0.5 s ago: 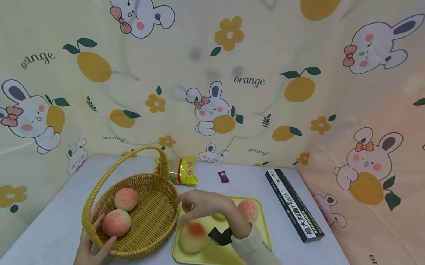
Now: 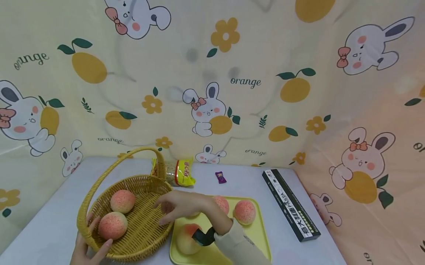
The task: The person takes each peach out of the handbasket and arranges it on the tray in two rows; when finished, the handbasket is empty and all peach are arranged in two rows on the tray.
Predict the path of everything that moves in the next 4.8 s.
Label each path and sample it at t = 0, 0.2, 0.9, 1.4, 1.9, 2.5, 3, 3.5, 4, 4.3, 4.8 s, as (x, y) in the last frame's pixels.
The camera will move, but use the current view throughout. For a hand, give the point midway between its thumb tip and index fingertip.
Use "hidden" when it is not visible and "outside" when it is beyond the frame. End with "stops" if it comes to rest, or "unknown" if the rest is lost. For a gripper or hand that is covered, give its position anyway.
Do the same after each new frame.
right hand: (159, 216) (145, 212) (119, 218) (115, 223) (111, 226) (110, 224) (112, 225) (113, 229) (117, 229) (116, 228) (121, 222)

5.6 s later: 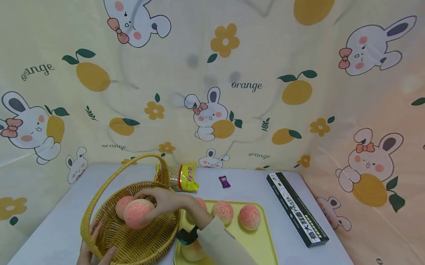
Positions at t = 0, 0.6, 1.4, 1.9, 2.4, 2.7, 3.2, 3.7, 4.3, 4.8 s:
pink speckled peach: (139, 213) (178, 207) (206, 215) (214, 221) (218, 227) (219, 230) (223, 233) (225, 238) (225, 242) (225, 244)
right hand: (142, 210) (180, 204) (209, 212) (216, 218) (221, 224) (222, 226) (226, 228) (227, 232) (228, 238) (228, 241)

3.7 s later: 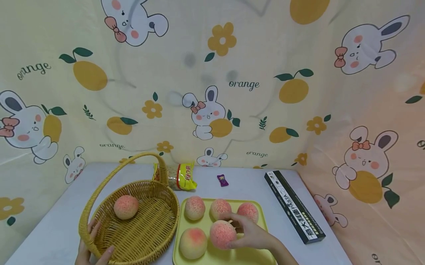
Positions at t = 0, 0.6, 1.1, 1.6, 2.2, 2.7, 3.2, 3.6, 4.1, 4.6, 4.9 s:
pink speckled peach: (223, 235) (223, 239) (223, 241) stops
right hand: (226, 230) (227, 235) (226, 238) (226, 239) (227, 240) (226, 238) (222, 229) (207, 220) (177, 207) (151, 203) (139, 202)

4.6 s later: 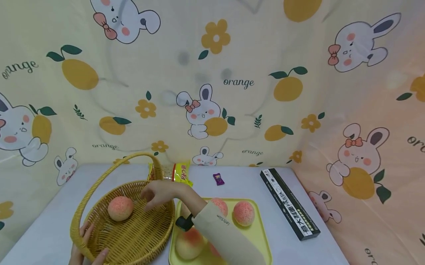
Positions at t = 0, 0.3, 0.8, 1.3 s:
right hand: (146, 204) (133, 203) (122, 207) (118, 212)

